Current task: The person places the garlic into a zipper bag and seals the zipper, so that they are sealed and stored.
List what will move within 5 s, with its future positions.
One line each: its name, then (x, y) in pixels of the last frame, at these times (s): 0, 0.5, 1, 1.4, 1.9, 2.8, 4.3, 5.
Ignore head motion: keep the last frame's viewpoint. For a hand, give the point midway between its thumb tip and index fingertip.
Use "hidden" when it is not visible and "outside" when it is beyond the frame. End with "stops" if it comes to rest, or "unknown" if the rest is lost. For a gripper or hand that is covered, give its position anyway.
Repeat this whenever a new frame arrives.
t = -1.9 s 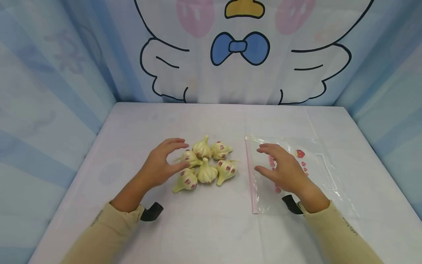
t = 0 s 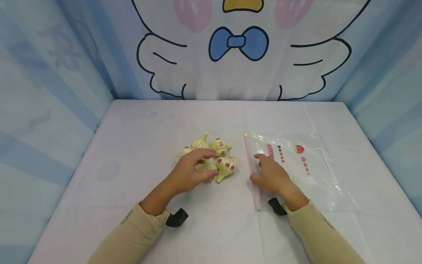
clear zipper bag with pink seal: (297, 172) (298, 172) (298, 171) (295, 172) (291, 170) (284, 173) (275, 159) (276, 158)
left hand: (219, 165) (225, 165) (238, 168) (245, 166) (253, 164) (252, 166) stops
right hand: (255, 165) (261, 163) (260, 166) (259, 167) (255, 169) (261, 169) (294, 147) (293, 145)

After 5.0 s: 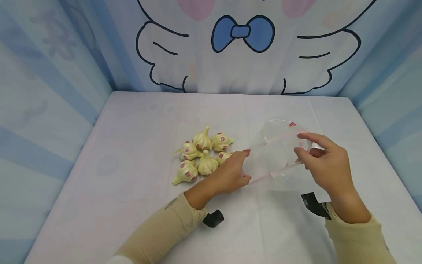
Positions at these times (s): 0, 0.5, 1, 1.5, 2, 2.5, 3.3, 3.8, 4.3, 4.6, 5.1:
garlic bulb: (207, 165) (207, 165) (207, 165) (207, 165) (207, 165) (207, 165) (207, 165) (209, 168) (214, 169) (224, 173) (237, 161)
left hand: (251, 163) (249, 161) (249, 159) (249, 159) (255, 164) (228, 158) (210, 157) (208, 160) (211, 158) (217, 164) (223, 161)
right hand: (297, 142) (298, 147) (298, 148) (298, 148) (291, 148) (289, 148) (287, 148) (286, 147) stops

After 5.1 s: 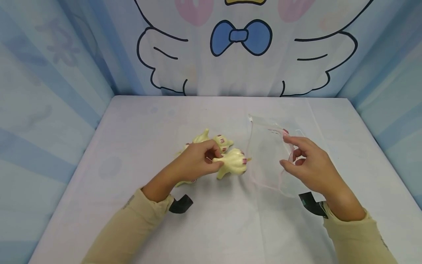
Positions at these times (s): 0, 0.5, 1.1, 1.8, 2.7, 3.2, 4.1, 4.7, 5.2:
garlic bulb: (235, 161) (249, 156) (253, 169) (257, 171) (258, 159) (261, 159) (263, 155) (264, 157) (270, 156)
left hand: (222, 162) (236, 158) (243, 157) (249, 156) (250, 157) (253, 157) (259, 159) (262, 156) (255, 157)
right hand: (282, 149) (280, 150) (278, 150) (273, 150) (269, 149) (267, 149) (266, 150) (267, 148) (270, 146)

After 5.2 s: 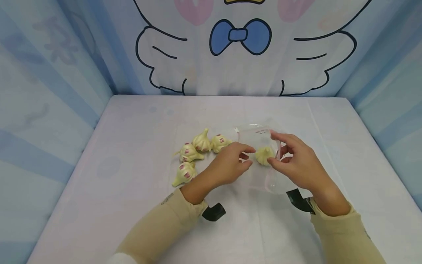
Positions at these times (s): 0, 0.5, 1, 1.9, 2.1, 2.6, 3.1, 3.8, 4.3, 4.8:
garlic bulb: (223, 162) (223, 162) (230, 165) (230, 162) (229, 156) (225, 148) (238, 154) (252, 160) (256, 162) (258, 164)
left hand: (254, 157) (227, 155) (230, 162) (231, 160) (229, 155) (226, 147) (233, 153) (244, 160) (247, 161) (249, 162)

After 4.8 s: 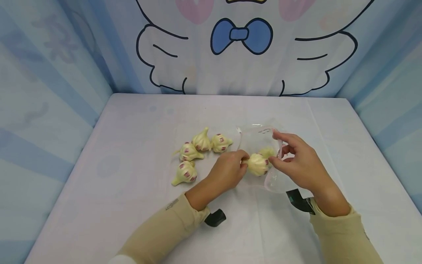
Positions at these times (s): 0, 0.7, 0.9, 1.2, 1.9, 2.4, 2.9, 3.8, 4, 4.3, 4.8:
garlic bulb: (258, 164) (260, 164) (261, 164) (261, 164) (266, 161) (269, 157) stops
left hand: (249, 162) (250, 163) (250, 164) (252, 166) (259, 164) (263, 163) (255, 165) (203, 158) (194, 159) (185, 163) (184, 168)

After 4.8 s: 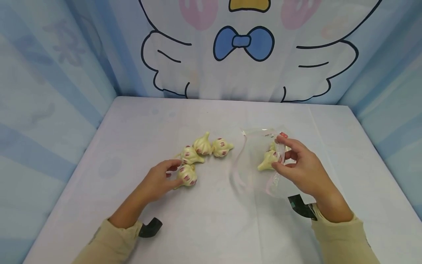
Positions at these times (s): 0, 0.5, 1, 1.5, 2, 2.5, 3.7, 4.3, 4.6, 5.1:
garlic bulb: (188, 175) (189, 177) (192, 177) (201, 173) (215, 171) (233, 171) (256, 170) (259, 167) stops
left hand: (185, 171) (188, 175) (189, 176) (194, 174) (206, 171) (222, 168) (247, 169) (252, 170) stops

